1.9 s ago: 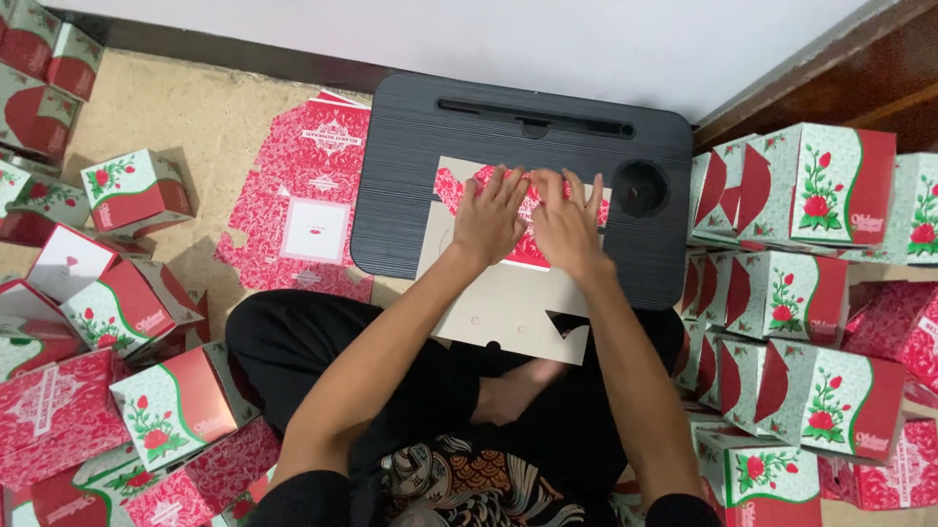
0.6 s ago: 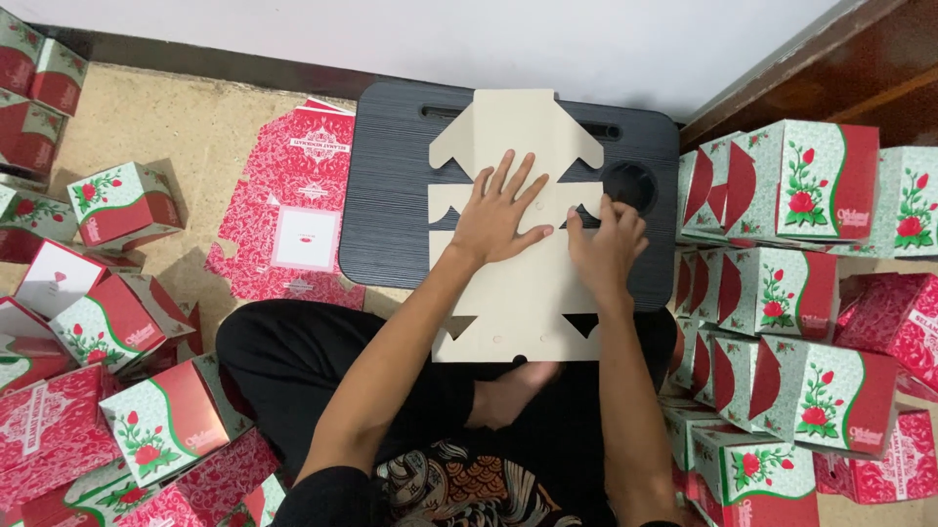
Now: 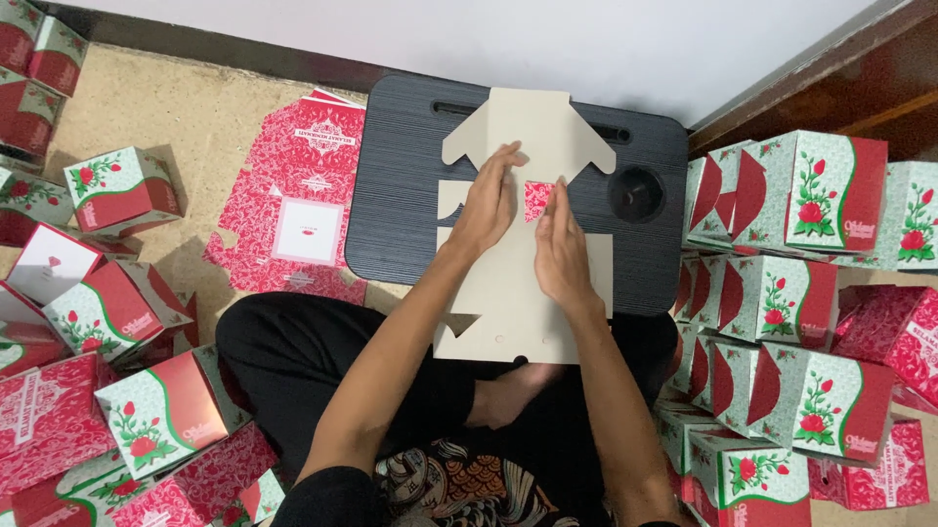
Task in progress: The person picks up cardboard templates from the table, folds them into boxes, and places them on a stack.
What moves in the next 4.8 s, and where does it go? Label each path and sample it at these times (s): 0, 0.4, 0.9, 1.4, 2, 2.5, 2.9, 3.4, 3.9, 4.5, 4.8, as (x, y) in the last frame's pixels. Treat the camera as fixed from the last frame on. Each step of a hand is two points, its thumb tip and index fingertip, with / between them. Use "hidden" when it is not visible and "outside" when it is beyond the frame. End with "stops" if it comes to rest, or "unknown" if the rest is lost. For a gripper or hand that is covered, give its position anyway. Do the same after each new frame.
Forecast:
left hand: (504, 178)/(524, 161) (545, 210)/(548, 195) (531, 165)/(545, 147) (456, 195)/(440, 196) (489, 204)/(504, 201) (488, 211)/(507, 201) (497, 210)/(513, 199) (516, 207)/(490, 147) (470, 191)/(471, 173) (452, 237)/(403, 234) (463, 268)/(426, 250)
right hand: (552, 212)/(560, 181) (537, 225)/(565, 185) (535, 265)/(509, 255) (505, 241)/(489, 214) (522, 226)/(526, 191) (533, 231)/(521, 194) (528, 233)/(508, 208) (541, 224)/(551, 178) (564, 209)/(590, 175) (629, 217)/(625, 191) (570, 289)/(607, 287)

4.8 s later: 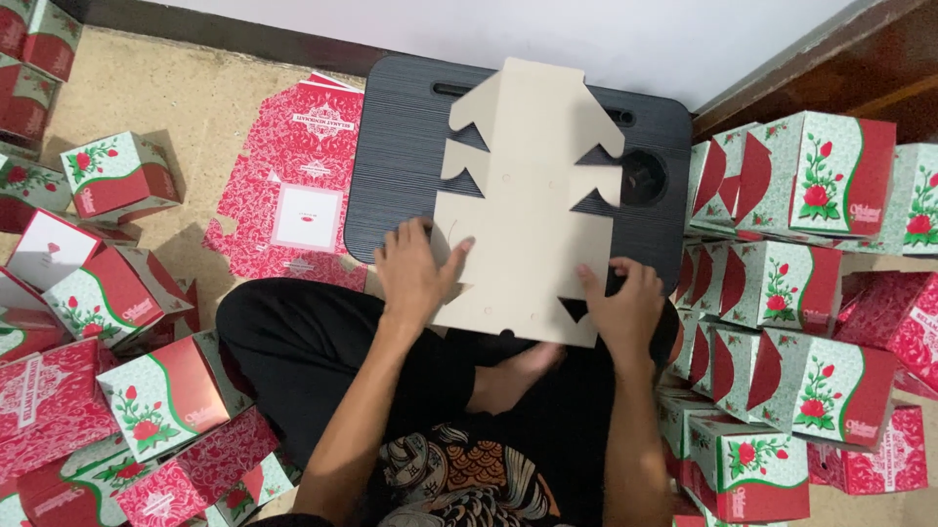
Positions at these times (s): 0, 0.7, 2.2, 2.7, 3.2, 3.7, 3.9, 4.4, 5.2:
pink patterned cardboard box template: (526, 205) (540, 192) (530, 189) (522, 186) (526, 185) (532, 182) (531, 178) stops
left hand: (467, 248)/(430, 230) (564, 272)/(567, 239) (458, 223)/(433, 213) (467, 247)/(418, 224) (459, 226)/(430, 213) (481, 213)/(497, 209) (502, 219)/(512, 207) (510, 231)/(510, 208) (491, 238)/(482, 175)
right hand: (576, 269)/(613, 267) (598, 238)/(610, 224) (539, 239)/(543, 221) (506, 287)/(492, 270) (517, 275)/(490, 231) (526, 274)/(496, 247) (510, 272)/(516, 229) (510, 279)/(515, 238) (513, 276)/(532, 240)

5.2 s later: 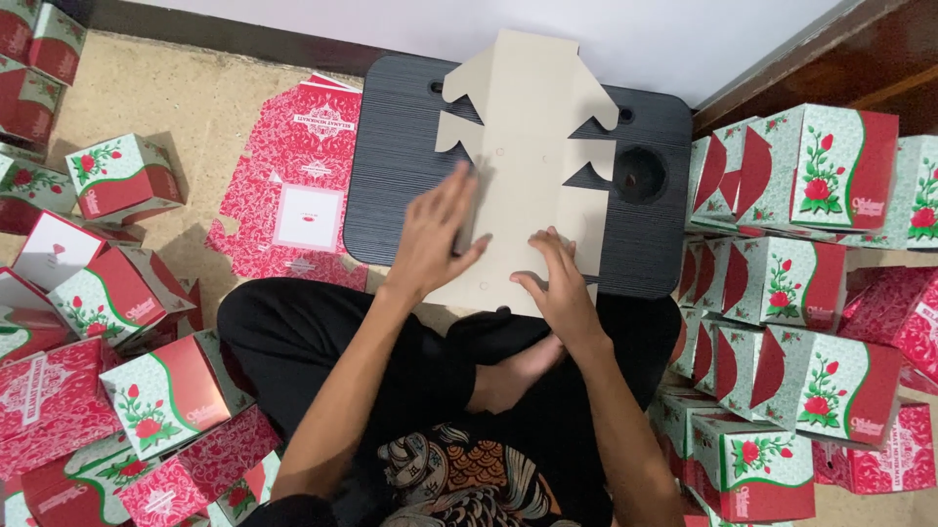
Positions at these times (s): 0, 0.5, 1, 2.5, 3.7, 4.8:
pink patterned cardboard box template: (523, 177) (512, 175) (536, 175) (549, 175) (515, 173) (512, 173)
left hand: (489, 239)/(480, 176) (546, 334)/(555, 285) (530, 310)/(549, 289) (446, 283)/(438, 291) (495, 307)/(505, 290) (484, 295)/(472, 258)
right hand: (512, 277)/(530, 240) (601, 323)/(636, 336) (543, 312)/(578, 296) (506, 299)/(494, 269) (494, 302)/(538, 238) (523, 289)/(519, 270)

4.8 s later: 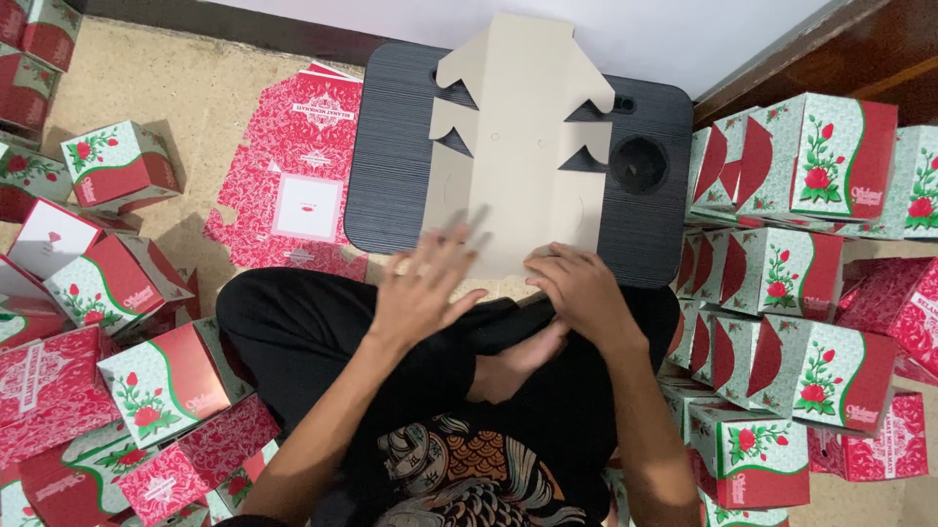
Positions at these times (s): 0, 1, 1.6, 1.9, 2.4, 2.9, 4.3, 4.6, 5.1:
pink patterned cardboard box template: (517, 165) (541, 164) (540, 163) (542, 155) (534, 169) (528, 173) (534, 160) stops
left hand: (489, 288)/(477, 251) (508, 231)/(521, 200) (510, 237)/(531, 198) (501, 237)/(536, 191) (439, 255)/(454, 254) (518, 262)/(512, 219) (501, 216)/(506, 215) (503, 203)/(502, 181) (507, 210)/(510, 209)
right hand: (527, 282)/(523, 264) (507, 245)/(512, 227) (518, 247)/(522, 216) (631, 205)/(619, 197) (578, 238)/(572, 228) (527, 238)/(541, 234) (542, 205)/(547, 173) (568, 218)/(560, 192) (548, 205)/(547, 179)

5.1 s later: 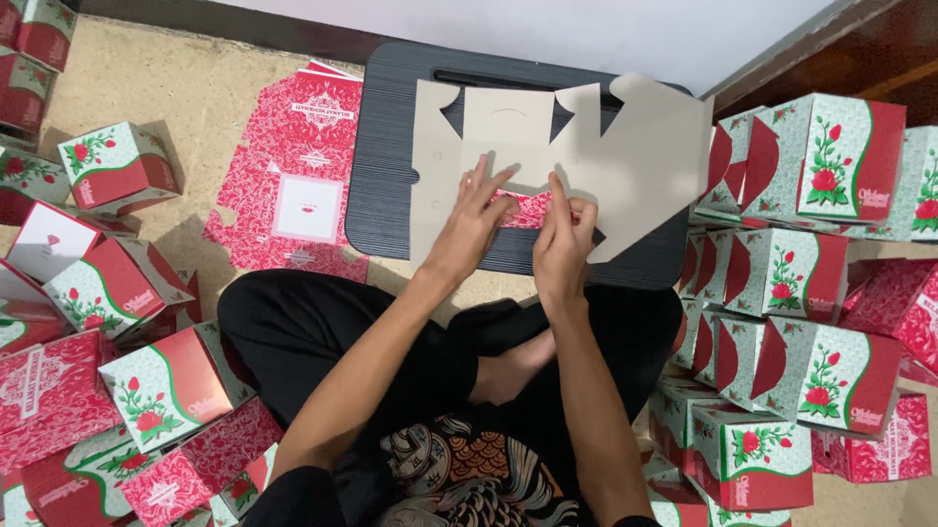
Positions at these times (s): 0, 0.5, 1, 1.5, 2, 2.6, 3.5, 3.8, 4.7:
pink patterned cardboard box template: (542, 167) (525, 158) (516, 162) (525, 168) (528, 167) (497, 181) (495, 179) (513, 173) (514, 172)
left hand: (511, 213)/(514, 211) (514, 225)/(515, 222) (445, 230)/(434, 230) (467, 225)/(477, 220) (484, 238)/(500, 226) (544, 301)/(570, 274) (500, 235)/(484, 224) (527, 222)/(509, 235) (526, 213)/(533, 212)
right hand: (553, 207)/(551, 181) (531, 233)/(506, 193) (528, 225)/(510, 207) (530, 245)/(510, 219) (522, 239)/(499, 222) (589, 227)/(582, 183) (548, 258)/(551, 265) (559, 221)/(564, 213) (554, 223)/(548, 217)

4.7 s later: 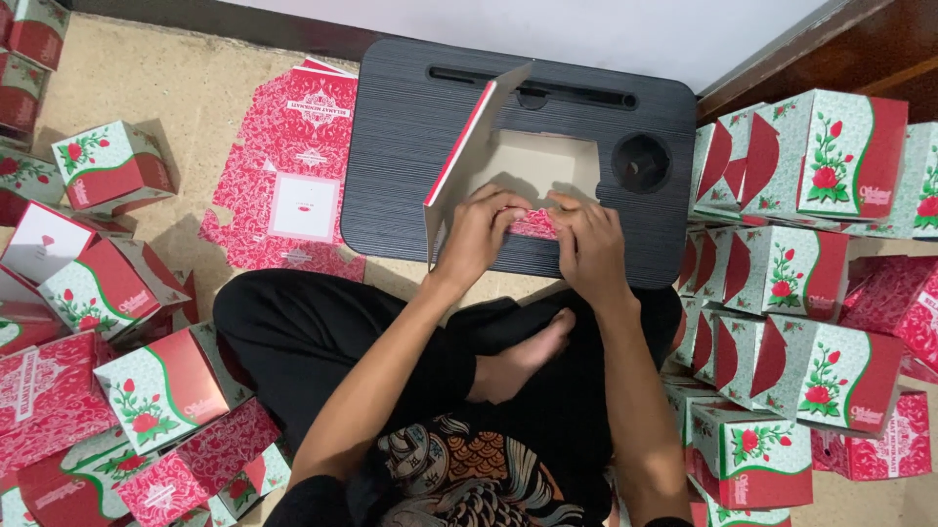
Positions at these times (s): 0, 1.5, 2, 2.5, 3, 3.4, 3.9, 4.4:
pink patterned cardboard box template: (514, 170) (512, 170) (514, 170) (502, 164) (508, 163) (536, 169) (563, 167) (560, 166)
left hand: (526, 211)/(533, 210) (515, 225)/(526, 217) (476, 320)/(482, 310) (457, 245)/(466, 233) (497, 224)/(496, 207) (496, 228)/(515, 217) (510, 209)/(503, 165) (505, 145)/(507, 128)
right hand: (554, 222)/(548, 215) (535, 219)/(538, 220) (543, 222)/(535, 216) (533, 228)/(524, 215) (520, 227)/(507, 211) (521, 232)/(526, 220) (521, 237)/(516, 212) (659, 150)/(657, 138)

